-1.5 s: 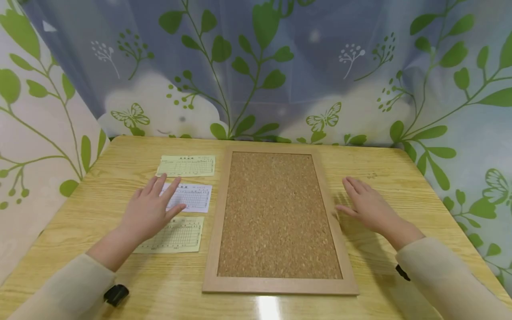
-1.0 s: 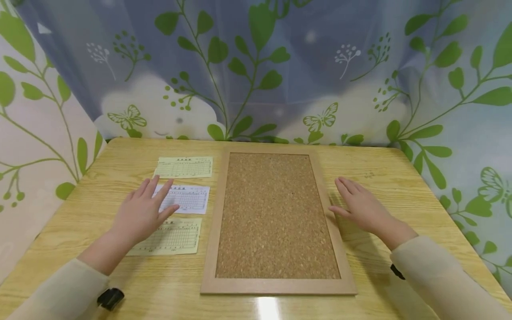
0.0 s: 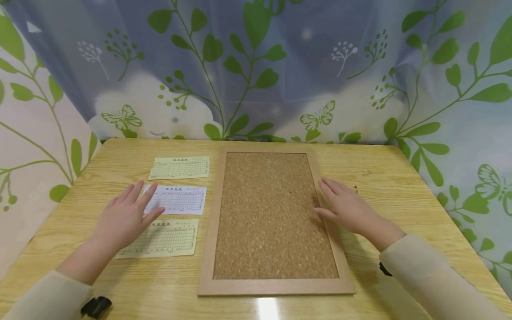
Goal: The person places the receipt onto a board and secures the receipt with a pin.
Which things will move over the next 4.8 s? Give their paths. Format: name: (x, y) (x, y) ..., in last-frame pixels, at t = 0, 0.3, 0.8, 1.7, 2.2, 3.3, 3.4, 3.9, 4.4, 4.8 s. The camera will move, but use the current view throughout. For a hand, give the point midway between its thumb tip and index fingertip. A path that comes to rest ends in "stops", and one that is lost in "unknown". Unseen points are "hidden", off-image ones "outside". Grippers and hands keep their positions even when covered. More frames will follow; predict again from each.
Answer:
left hand: (166, 196) (161, 196) (157, 199) (149, 204) (147, 205) (145, 209) (145, 210) (144, 212) (140, 220) (139, 221)
right hand: (314, 193) (308, 193) (302, 196) (284, 201) (273, 204) (250, 211) (248, 212) (236, 213) (223, 218) (215, 222)

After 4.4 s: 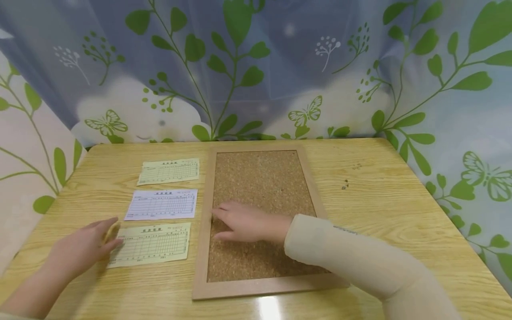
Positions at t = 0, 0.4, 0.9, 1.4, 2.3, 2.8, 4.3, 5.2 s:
right hand: (214, 220) (206, 224) (197, 232) (194, 234) (194, 234) (194, 236) (190, 238) (199, 232)

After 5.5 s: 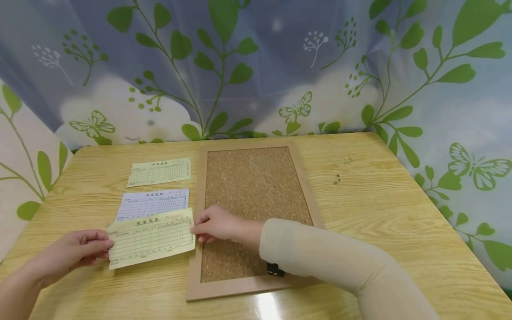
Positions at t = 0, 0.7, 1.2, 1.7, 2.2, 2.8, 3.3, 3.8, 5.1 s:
yellow paper receipt: (151, 238) (161, 231) (179, 229) (196, 222) (214, 215) (227, 211) (238, 209) (243, 207) (250, 201)
left hand: (120, 240) (128, 234) (147, 233) (164, 226) (180, 218) (194, 213) (204, 209) (210, 207) (218, 200)
right hand: (196, 230) (205, 223) (221, 219) (235, 214) (250, 209) (263, 205) (271, 206) (276, 205) (282, 199)

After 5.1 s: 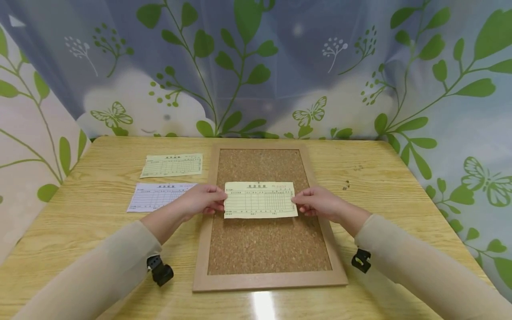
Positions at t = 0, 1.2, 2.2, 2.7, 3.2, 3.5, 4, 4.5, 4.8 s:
yellow paper receipt: (260, 200) (261, 194) (260, 190) (261, 186) (260, 183) (260, 181) (260, 176) (261, 172) (262, 172)
left hand: (229, 197) (231, 191) (231, 187) (233, 183) (232, 180) (233, 178) (233, 175) (233, 170) (235, 170)
right hand: (292, 200) (291, 196) (290, 191) (291, 188) (290, 184) (289, 183) (290, 176) stops

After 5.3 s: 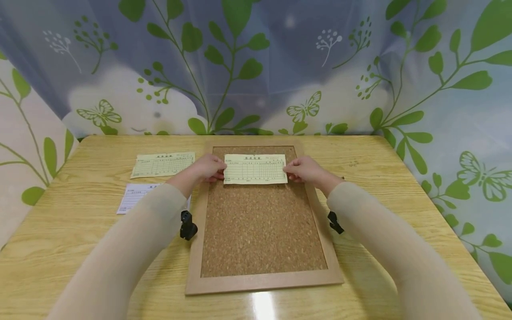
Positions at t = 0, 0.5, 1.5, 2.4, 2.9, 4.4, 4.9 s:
left hand: (228, 168) (230, 166) (231, 166) (230, 163) (255, 183) (254, 186) (249, 186)
right hand: (283, 171) (283, 170) (283, 166) (283, 165) (283, 164) (306, 162) (317, 168)

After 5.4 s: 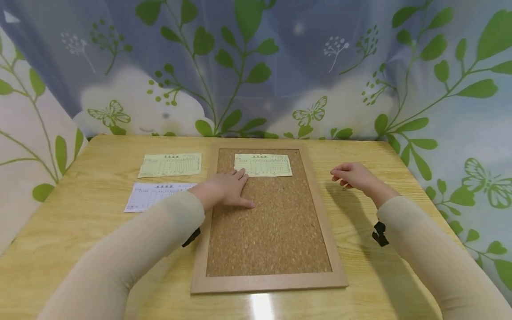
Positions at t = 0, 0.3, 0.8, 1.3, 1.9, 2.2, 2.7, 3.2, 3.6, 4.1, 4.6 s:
right hand: (328, 172) (331, 172) (337, 172) (343, 173) (346, 181) (344, 186) (340, 188) (337, 189) stops

